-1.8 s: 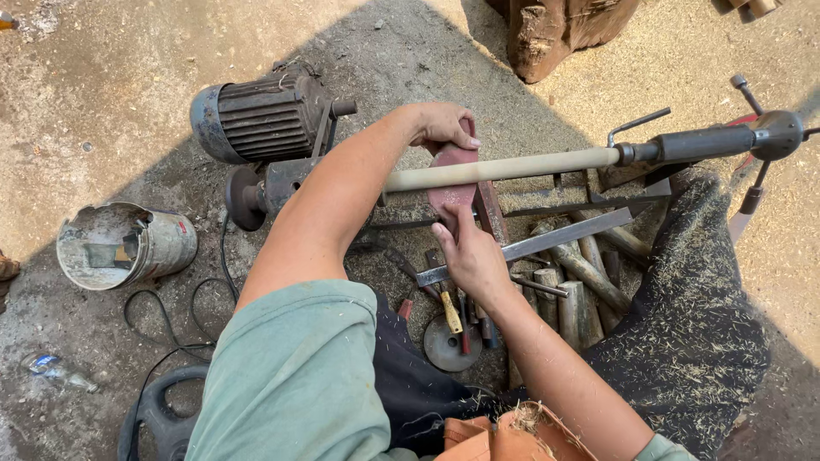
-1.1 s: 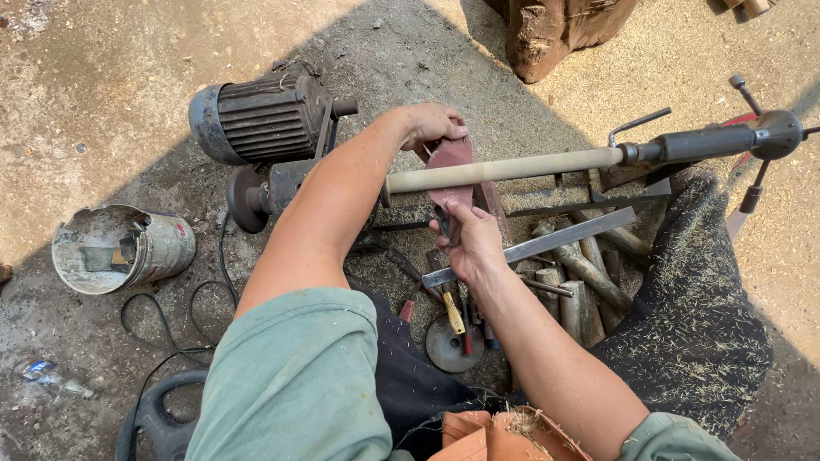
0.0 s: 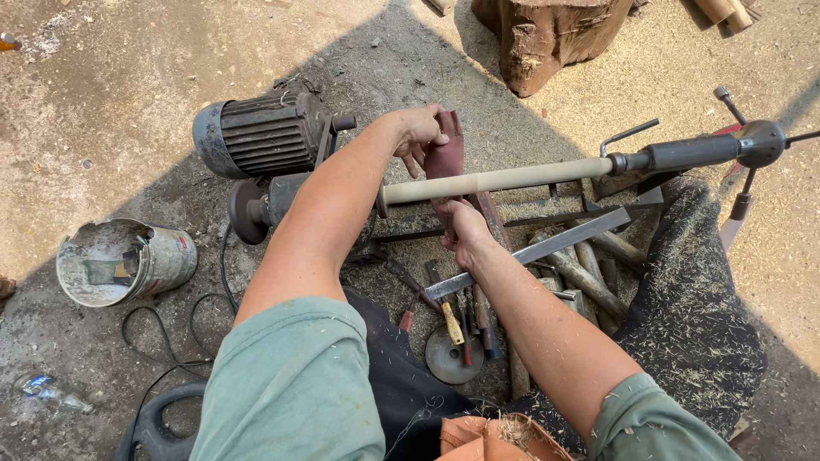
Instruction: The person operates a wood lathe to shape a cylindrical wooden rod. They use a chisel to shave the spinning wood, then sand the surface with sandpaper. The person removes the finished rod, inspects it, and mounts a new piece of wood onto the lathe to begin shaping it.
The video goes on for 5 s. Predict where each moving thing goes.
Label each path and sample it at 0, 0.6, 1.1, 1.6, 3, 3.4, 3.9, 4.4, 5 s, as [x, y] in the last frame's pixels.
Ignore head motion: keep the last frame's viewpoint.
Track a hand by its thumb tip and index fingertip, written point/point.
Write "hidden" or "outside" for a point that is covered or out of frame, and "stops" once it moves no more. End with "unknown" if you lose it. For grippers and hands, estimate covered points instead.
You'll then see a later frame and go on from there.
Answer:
reddish sandpaper strip: [445, 169] [471, 164] [435, 173] [433, 168] [479, 170] [555, 163] [523, 167] [446, 172] [412, 177]
left hand: [443, 139]/[442, 112] [450, 92]/[450, 118] [457, 126]/[449, 104] [441, 128]/[436, 106] [483, 143]/[476, 149] [559, 131]/[552, 136] [537, 139]/[529, 143] [453, 147]/[446, 152] [413, 147]/[408, 146]
right hand: [443, 203]/[445, 201] [447, 198]/[450, 198] [449, 199]/[444, 195] [425, 214]/[428, 194] [471, 199]/[470, 204] [554, 190]/[549, 193] [527, 196]/[525, 202] [444, 206]/[447, 215] [407, 212]/[411, 221]

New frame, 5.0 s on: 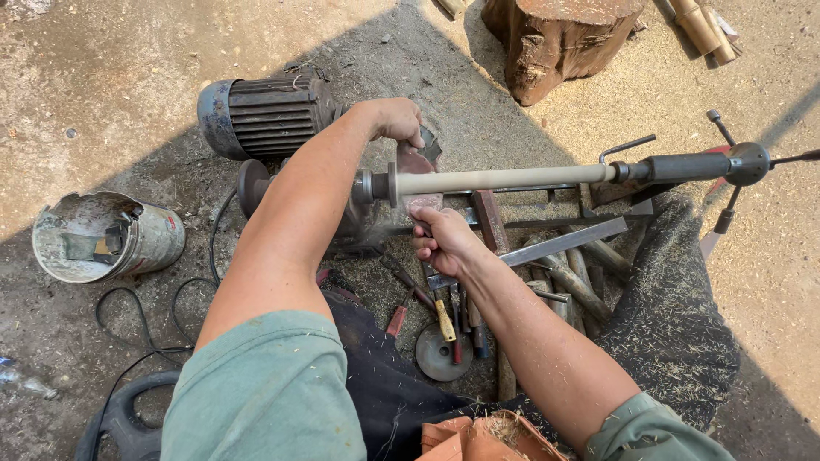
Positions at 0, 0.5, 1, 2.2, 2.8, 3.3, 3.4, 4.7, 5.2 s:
reddish sandpaper strip: [418, 173] [451, 167] [517, 165] [522, 169] [441, 176] [412, 177] [411, 173] [561, 177] [498, 179]
left hand: [417, 144]/[413, 143] [453, 132]/[450, 119] [520, 130]/[518, 114] [521, 136]/[521, 119] [437, 148]/[428, 141] [402, 150]/[403, 141] [400, 151]/[401, 142] [559, 151]/[551, 131] [496, 142]/[496, 134]
right hand: [415, 206]/[418, 215] [449, 204]/[450, 213] [521, 200]/[518, 205] [526, 203]/[525, 210] [441, 210]/[441, 215] [409, 207]/[409, 211] [408, 210]/[406, 214] [570, 199]/[567, 207] [504, 202]/[504, 213]

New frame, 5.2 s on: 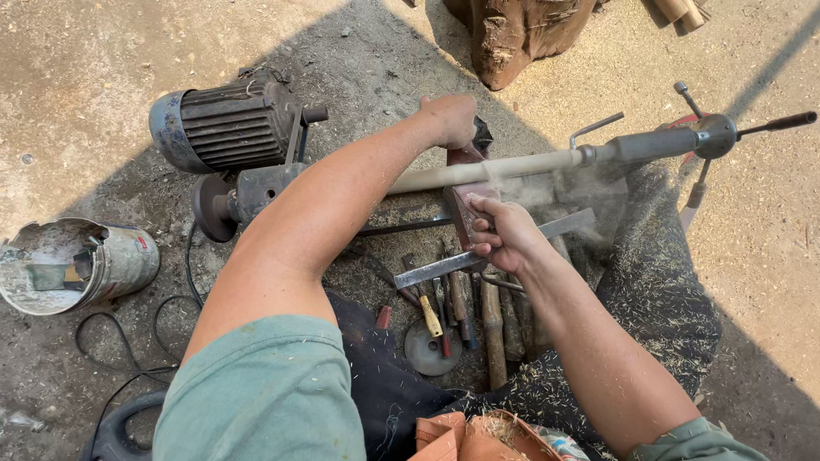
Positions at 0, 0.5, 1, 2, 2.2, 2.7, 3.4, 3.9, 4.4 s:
reddish sandpaper strip: [470, 173] [397, 176] [417, 175] [531, 170] [523, 172] [456, 177] [383, 185] stops
left hand: [467, 134]/[467, 126] [394, 146]/[392, 142] [415, 145]/[405, 135] [535, 150]/[520, 113] [525, 148]/[514, 115] [458, 146]/[449, 123] [382, 150]/[376, 148] [389, 140]/[380, 114] [386, 145]/[376, 139]
right hand: [476, 197]/[477, 208] [396, 212]/[400, 219] [422, 207]/[425, 217] [541, 194]/[536, 202] [532, 197]/[532, 206] [459, 205]/[461, 216] [382, 221]/[383, 225] [365, 215]/[364, 221] [372, 215]/[375, 221]

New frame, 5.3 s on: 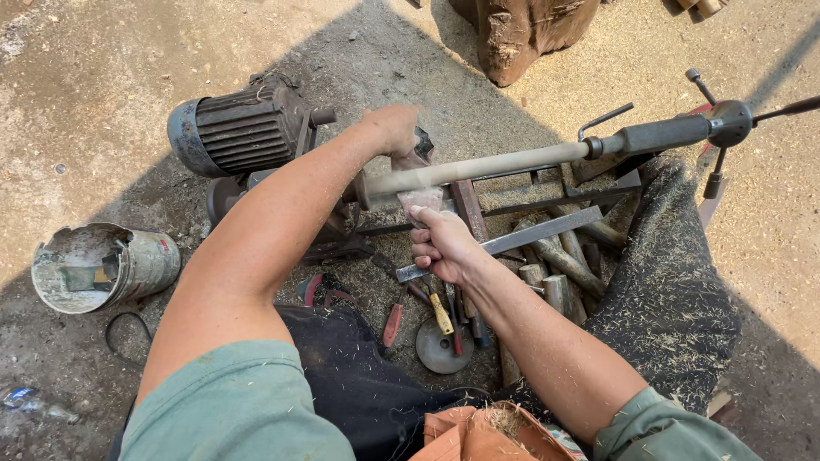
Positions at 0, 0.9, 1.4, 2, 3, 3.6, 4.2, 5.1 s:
reddish sandpaper strip: [415, 177] [394, 180] [433, 171] [509, 165] [658, 232] [677, 234] stops
pale turned wooden rod: [478, 168] [478, 168] [478, 168] [478, 168] [476, 167] [490, 163] [494, 160] [498, 163]
spoked metal tailstock handwheel: [729, 123] [729, 123] [729, 123] [729, 123] [729, 123] [655, 139] [646, 157] [633, 159]
left hand: [410, 152]/[406, 137] [392, 147]/[388, 143] [431, 152]/[419, 136] [493, 133]/[488, 123] [448, 186]/[438, 173] [449, 178]/[440, 164] [472, 188]/[464, 173] [459, 186]/[452, 170]
right hand: [414, 208]/[418, 218] [395, 210]/[392, 215] [431, 200]/[435, 210] [507, 191]/[509, 202] [628, 288]/[614, 268] [650, 189]/[663, 196] [682, 128]/[664, 124] [648, 169]/[632, 180]

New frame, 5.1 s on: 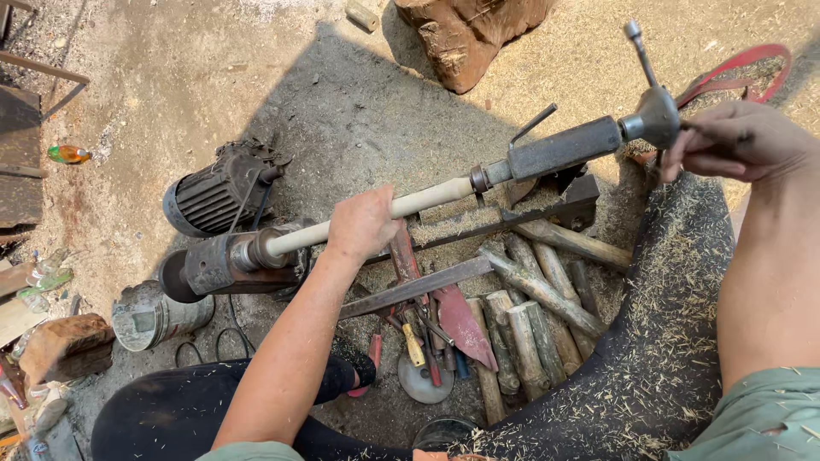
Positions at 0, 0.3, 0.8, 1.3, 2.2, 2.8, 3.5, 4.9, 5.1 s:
spoked metal tailstock handwheel: [659, 117] [661, 109] [650, 123] [652, 124] [656, 128] [650, 131] [653, 121] [645, 122] [650, 116]
left hand: [401, 216]/[389, 202] [398, 218]/[385, 205] [432, 210]/[423, 198] [435, 214]/[421, 199] [442, 213]/[426, 198] [436, 208]/[422, 197] [441, 197]/[421, 191] [436, 209]/[417, 194] [434, 208]/[418, 191]
right hand: [681, 128]/[657, 148] [719, 107]/[686, 113] [660, 144]/[639, 156] [680, 120]/[651, 108] [707, 117]/[677, 114] [697, 117]/[662, 114] [704, 135]/[667, 148] [660, 143]/[640, 156] [663, 101]/[632, 98]

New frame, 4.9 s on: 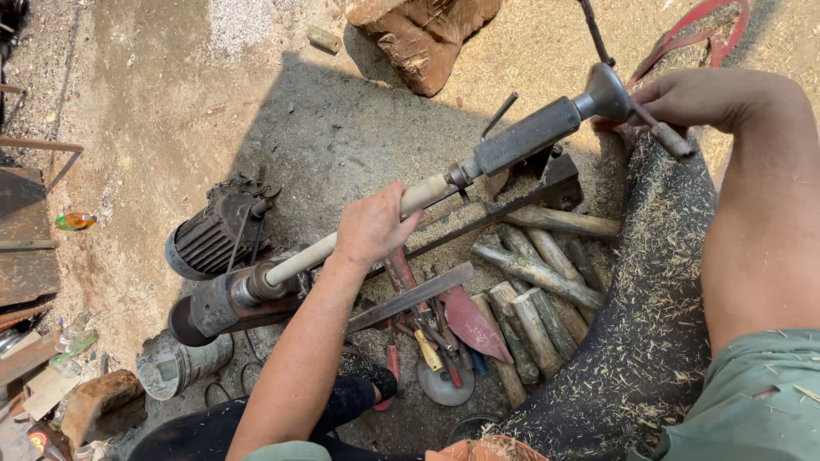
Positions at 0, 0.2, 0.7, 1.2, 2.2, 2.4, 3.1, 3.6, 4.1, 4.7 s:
pale turned wooden rod: [361, 230] [361, 234] [359, 236] [373, 199] [439, 217] [455, 222] [443, 208] [477, 347] [544, 414] outside
spoked metal tailstock handwheel: [609, 93] [610, 88] [601, 94] [610, 94] [672, 161] stops
left hand: [421, 218]/[400, 207] [419, 217]/[400, 204] [423, 214]/[401, 202] [418, 218]/[394, 179] [457, 174]/[448, 170] [451, 182]/[439, 181] [496, 282]/[478, 254] [467, 263]/[466, 247] [494, 364]/[511, 355] outside/[466, 419]
right hand: [632, 110]/[616, 126] [624, 69]/[593, 72] [623, 115]/[601, 113] [646, 127]/[613, 140] [649, 151]/[648, 171] [622, 216]/[628, 229] [477, 252]/[470, 240] [507, 305]/[489, 298] [576, 334]/[555, 329] outside/[477, 412]

